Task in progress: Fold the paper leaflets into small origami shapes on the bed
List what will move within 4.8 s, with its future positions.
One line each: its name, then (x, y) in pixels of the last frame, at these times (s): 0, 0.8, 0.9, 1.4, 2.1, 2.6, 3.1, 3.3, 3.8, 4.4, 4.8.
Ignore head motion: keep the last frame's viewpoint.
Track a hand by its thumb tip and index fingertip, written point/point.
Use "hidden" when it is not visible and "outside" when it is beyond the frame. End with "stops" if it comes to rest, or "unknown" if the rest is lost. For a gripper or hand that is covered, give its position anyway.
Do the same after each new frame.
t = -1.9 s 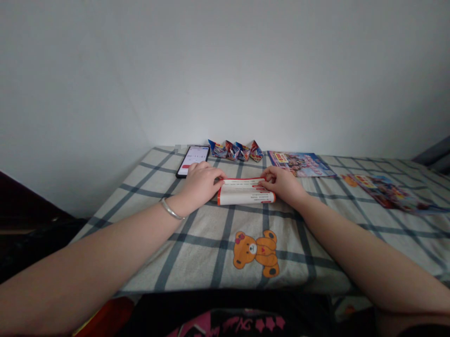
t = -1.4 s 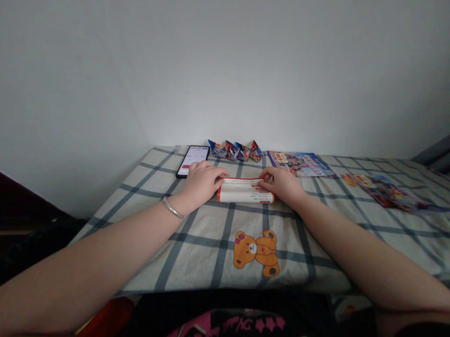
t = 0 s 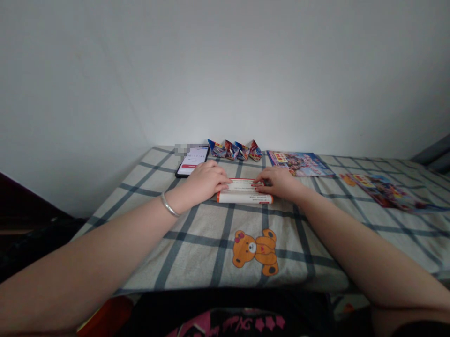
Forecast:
left hand: (227, 186)/(230, 184) (231, 197)/(231, 187) (232, 198)/(229, 188) (238, 202)/(231, 190) (238, 205)/(230, 188) (232, 207)/(231, 186) (227, 207)/(232, 184) (225, 208)/(232, 184) (224, 209)/(233, 185) (230, 199)/(236, 190) (235, 197)/(233, 195)
right hand: (256, 188)/(255, 184) (252, 197)/(249, 193) (251, 199)/(250, 193) (246, 205)/(251, 192) (247, 209)/(251, 190) (255, 210)/(253, 188) (264, 209)/(258, 188) (267, 209)/(260, 188) (264, 208)/(257, 188) (256, 206)/(246, 200) (255, 193)/(249, 193)

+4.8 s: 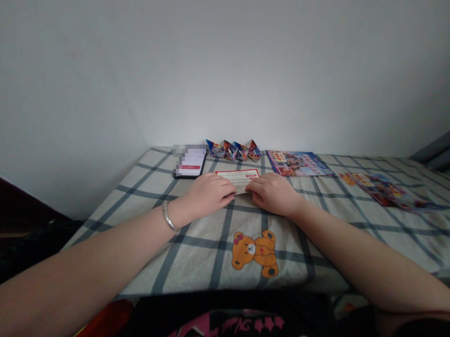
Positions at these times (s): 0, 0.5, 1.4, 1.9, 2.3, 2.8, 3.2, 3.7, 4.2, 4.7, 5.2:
red and white paper leaflet: (239, 183) (240, 181) (240, 181) (237, 177) (236, 176) (238, 180) (240, 181) (242, 179) (250, 178) (246, 182) (248, 185)
left hand: (233, 197)/(232, 196) (237, 191)/(234, 194) (232, 188)/(229, 192) (226, 185)/(224, 189) (224, 185)/(223, 189) (233, 190)/(231, 191) (229, 189)/(228, 191) (223, 185)/(224, 187) (219, 183)/(221, 185) (232, 203)/(239, 196) (231, 202)/(239, 195)
right hand: (254, 194)/(248, 193) (247, 191)/(245, 192) (255, 189)/(253, 190) (264, 180)/(262, 180) (267, 178)/(264, 178) (250, 192)/(250, 194) (252, 194)/(249, 196) (265, 189)/(263, 191) (278, 185)/(280, 185) (261, 198)/(256, 198) (270, 191)/(262, 194)

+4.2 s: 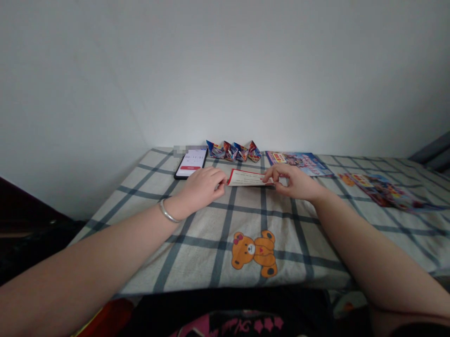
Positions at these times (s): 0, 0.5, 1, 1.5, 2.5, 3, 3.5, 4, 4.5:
red and white paper leaflet: (250, 179) (246, 183) (248, 186) (249, 192) (251, 196) (252, 198) (253, 204) (249, 201) (247, 195)
left hand: (219, 184)/(221, 186) (232, 203)/(239, 196) (231, 202)/(239, 196) (230, 197)/(234, 185) (229, 198)/(240, 180) (231, 194)/(240, 189) (233, 195)/(240, 189) (237, 196)/(235, 196) (232, 186)/(233, 184)
right hand: (277, 186)/(280, 186) (261, 199)/(256, 199) (270, 192)/(261, 195) (263, 205)/(263, 206) (255, 190)/(257, 193) (253, 189)/(253, 190) (251, 194)/(253, 196) (251, 187)/(252, 191) (250, 187)/(252, 187)

